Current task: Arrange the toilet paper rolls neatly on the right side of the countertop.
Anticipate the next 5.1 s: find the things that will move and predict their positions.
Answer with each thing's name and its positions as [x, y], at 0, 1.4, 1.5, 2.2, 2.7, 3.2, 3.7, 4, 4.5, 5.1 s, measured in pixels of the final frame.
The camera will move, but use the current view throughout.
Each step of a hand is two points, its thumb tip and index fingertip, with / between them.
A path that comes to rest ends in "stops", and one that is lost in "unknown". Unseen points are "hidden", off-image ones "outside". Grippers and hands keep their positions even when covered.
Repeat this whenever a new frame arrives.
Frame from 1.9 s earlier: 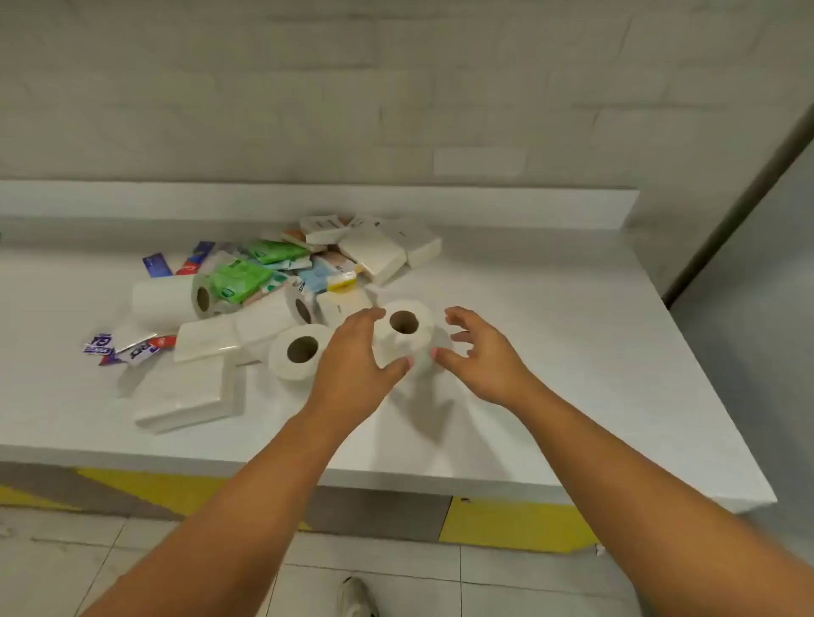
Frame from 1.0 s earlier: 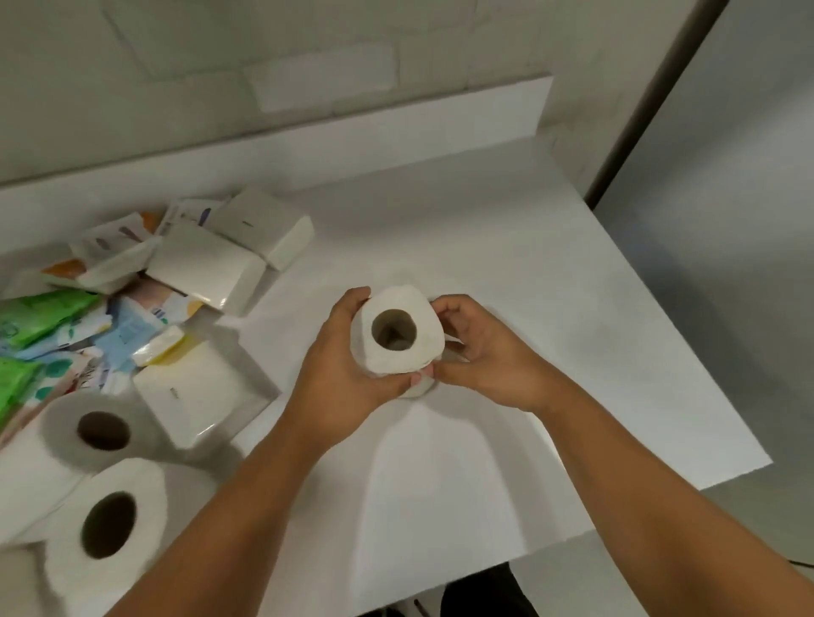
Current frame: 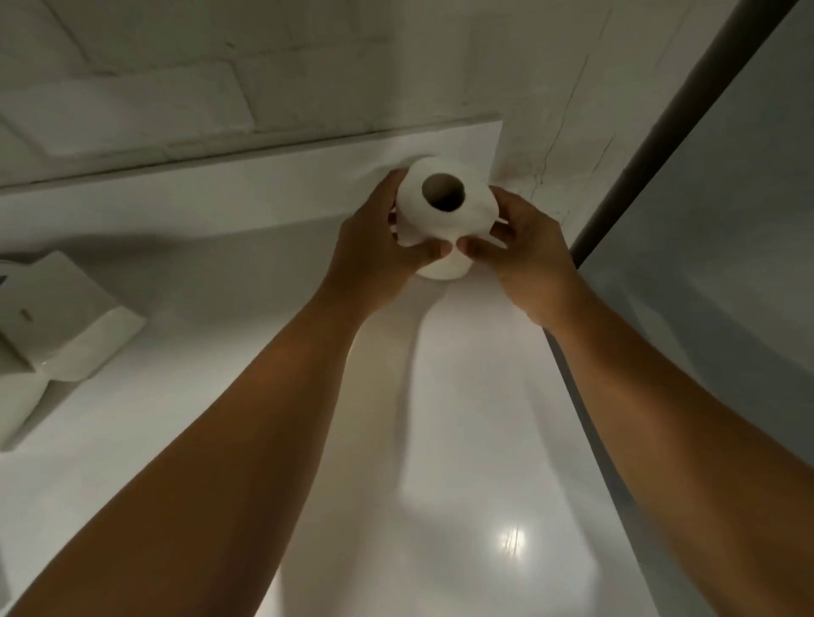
white toilet paper roll: [444, 215] [439, 190] stops
white toilet paper roll: outside outside outside outside outside [194, 541] [432, 314] [456, 268] stops
left hand: [456, 245]/[422, 171] outside outside outside outside outside/[103, 538] [429, 367]/[405, 279] [469, 306]/[429, 228] [467, 294]/[427, 233] [283, 372]/[231, 270]
right hand: [459, 244]/[472, 199] outside outside outside outside outside/[190, 505] [435, 361]/[455, 275] [472, 287]/[485, 238] [470, 268]/[477, 234] [337, 361]/[349, 279]

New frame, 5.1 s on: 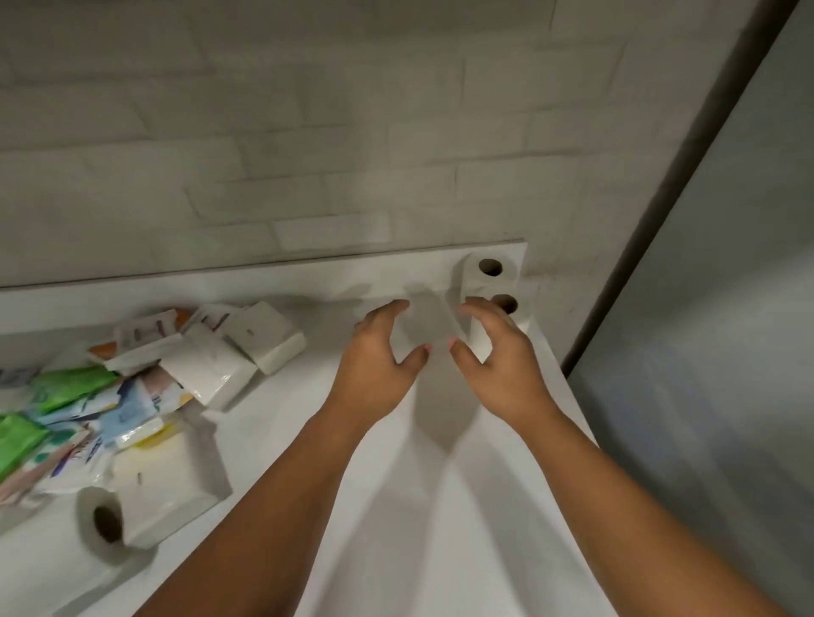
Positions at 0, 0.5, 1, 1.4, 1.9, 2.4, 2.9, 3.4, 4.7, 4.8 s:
white toilet paper roll: [61, 550] [66, 549] [71, 548] [44, 544] [110, 500] [366, 392] [479, 309] [488, 245] stops
left hand: [428, 345]/[405, 302] [122, 514]/[116, 459] outside/[26, 507] outside outside/[61, 477] [330, 431]/[323, 372] [501, 330]/[476, 280] [506, 262]/[481, 220] [150, 414]/[141, 374] [72, 450]/[64, 408]
right hand: [452, 342]/[459, 308] [173, 511]/[175, 465] [32, 610]/[47, 548] outside/[8, 540] [25, 561]/[82, 479] [346, 425]/[374, 364] [503, 320]/[507, 288] [512, 251]/[513, 228] [195, 407]/[183, 369] [120, 451]/[110, 409]

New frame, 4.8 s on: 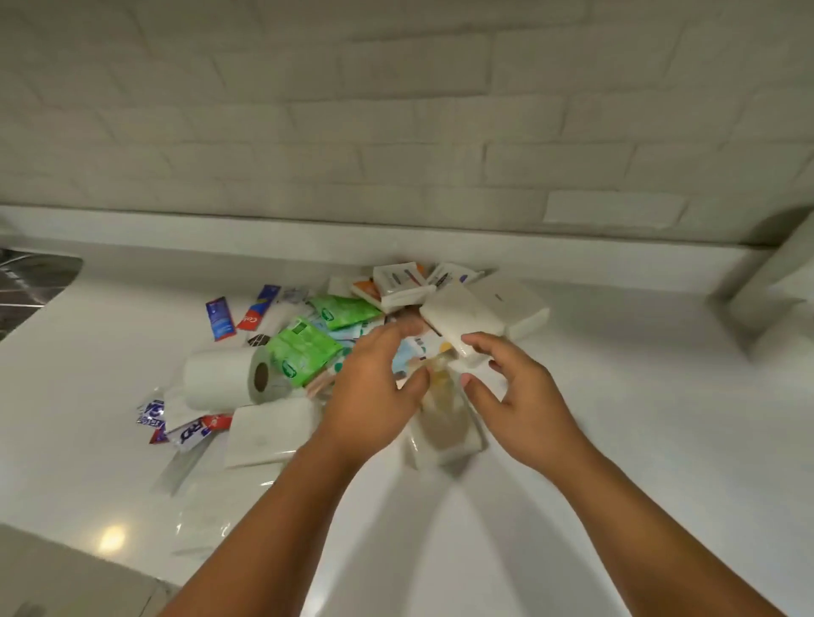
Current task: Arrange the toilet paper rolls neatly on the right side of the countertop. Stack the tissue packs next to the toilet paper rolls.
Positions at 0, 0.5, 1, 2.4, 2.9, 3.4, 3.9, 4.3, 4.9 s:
white toilet paper roll: [230, 378] [227, 379] [235, 356] outside outside outside outside stops
left hand: [427, 367]/[423, 329] [197, 378]/[178, 352] [190, 346]/[184, 324] outside outside outside [781, 321]/[737, 261] [530, 306]/[522, 274] [440, 311]/[429, 291]
right hand: [465, 379]/[461, 339] [232, 407]/[238, 371] [221, 370]/[255, 328] outside outside outside outside [583, 312]/[589, 289] [465, 342]/[464, 346]

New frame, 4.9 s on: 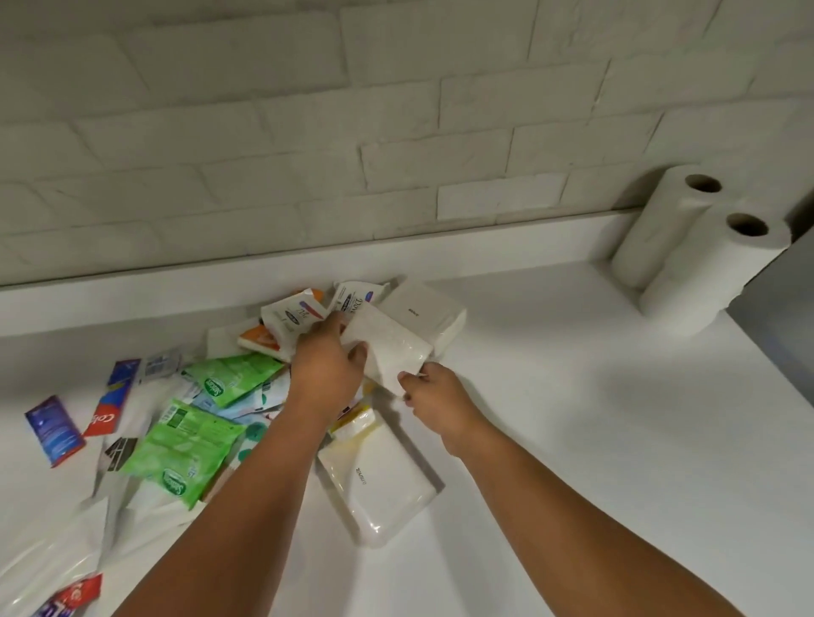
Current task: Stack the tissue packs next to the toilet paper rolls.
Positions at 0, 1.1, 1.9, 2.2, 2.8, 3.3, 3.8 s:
white tissue pack: [387, 347] [586, 283] [570, 267] [576, 275] stops
white tissue pack: [425, 314] [425, 314] [425, 314] [425, 314] [431, 314] [461, 298] [593, 286]
left hand: [364, 344]/[344, 322] [567, 295]/[563, 284] [564, 268]/[539, 262] [551, 259]/[525, 243] [417, 300]/[398, 283] [442, 298]/[424, 290] [580, 281]/[553, 277]
right hand: [401, 374]/[400, 376] [614, 294]/[605, 287] [593, 267]/[596, 254] [584, 275]/[595, 250] [462, 329]/[470, 328] [483, 313]/[495, 300] [632, 275]/[620, 285]

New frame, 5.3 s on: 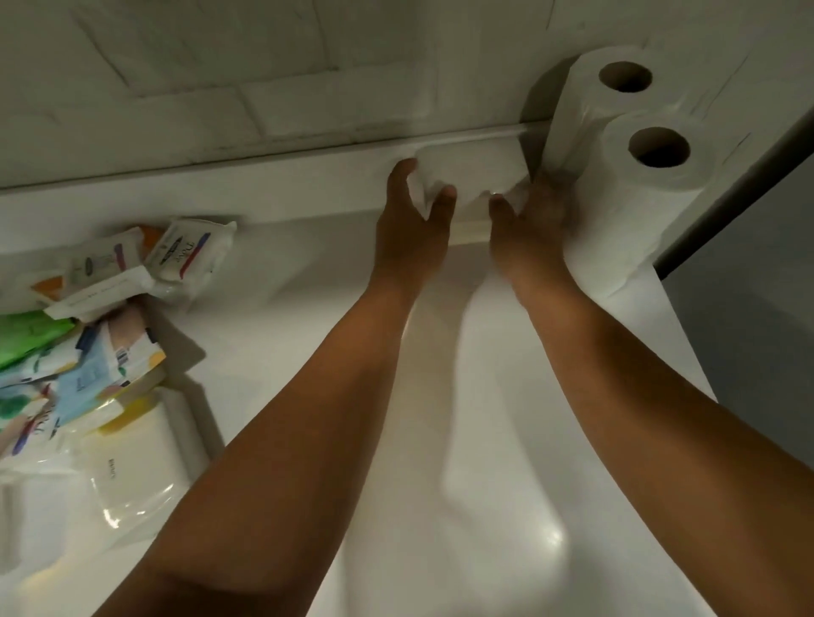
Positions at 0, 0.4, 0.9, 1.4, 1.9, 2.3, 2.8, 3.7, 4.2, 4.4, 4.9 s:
white tissue pack: [134, 461] [134, 461] [134, 461] [158, 489] [282, 472] [428, 338] [476, 268] stops
left hand: [450, 189]/[414, 161] [320, 311]/[309, 276] [80, 488]/[86, 453] [92, 500]/[99, 459] [220, 479]/[224, 454] [384, 356]/[370, 340] [445, 271]/[433, 270] [395, 302]/[385, 278] [3, 491]/[7, 453] outside outside
right hand: [495, 193]/[536, 169] [361, 339]/[386, 300] [61, 562]/[160, 451] [109, 582]/[178, 469] [272, 569]/[307, 438] [469, 382]/[464, 332] [510, 285]/[519, 256] [457, 335]/[475, 282] [98, 505]/[108, 436] outside outside

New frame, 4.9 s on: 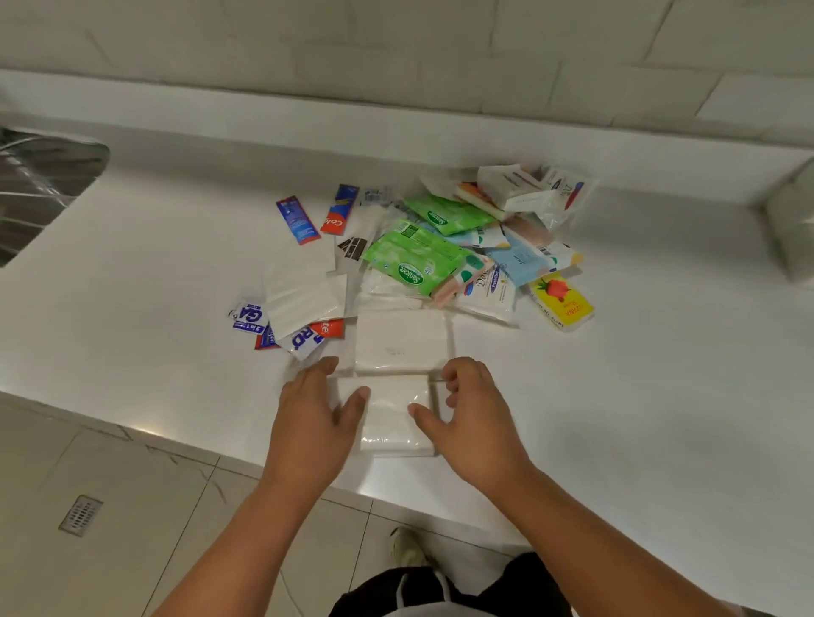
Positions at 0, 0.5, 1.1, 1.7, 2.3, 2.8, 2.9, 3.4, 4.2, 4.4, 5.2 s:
white tissue pack: [387, 412] [427, 424] [676, 371] outside outside outside outside outside stops
white tissue pack: [401, 340] [401, 340] [401, 340] [401, 340] [401, 340] [401, 340] [401, 340] [401, 340] [401, 340] [400, 341] [590, 324]
left hand: [364, 392]/[337, 362] [405, 412]/[377, 385] [679, 357]/[650, 313] outside outside outside outside outside/[802, 211] [392, 351]/[382, 322] [394, 354]/[364, 324] [584, 317]/[577, 277]
right hand: [411, 406]/[438, 377] [458, 406]/[473, 399] [749, 361]/[759, 353] outside outside outside outside outside [462, 360]/[469, 330] [439, 361]/[449, 359] [668, 319]/[674, 310]

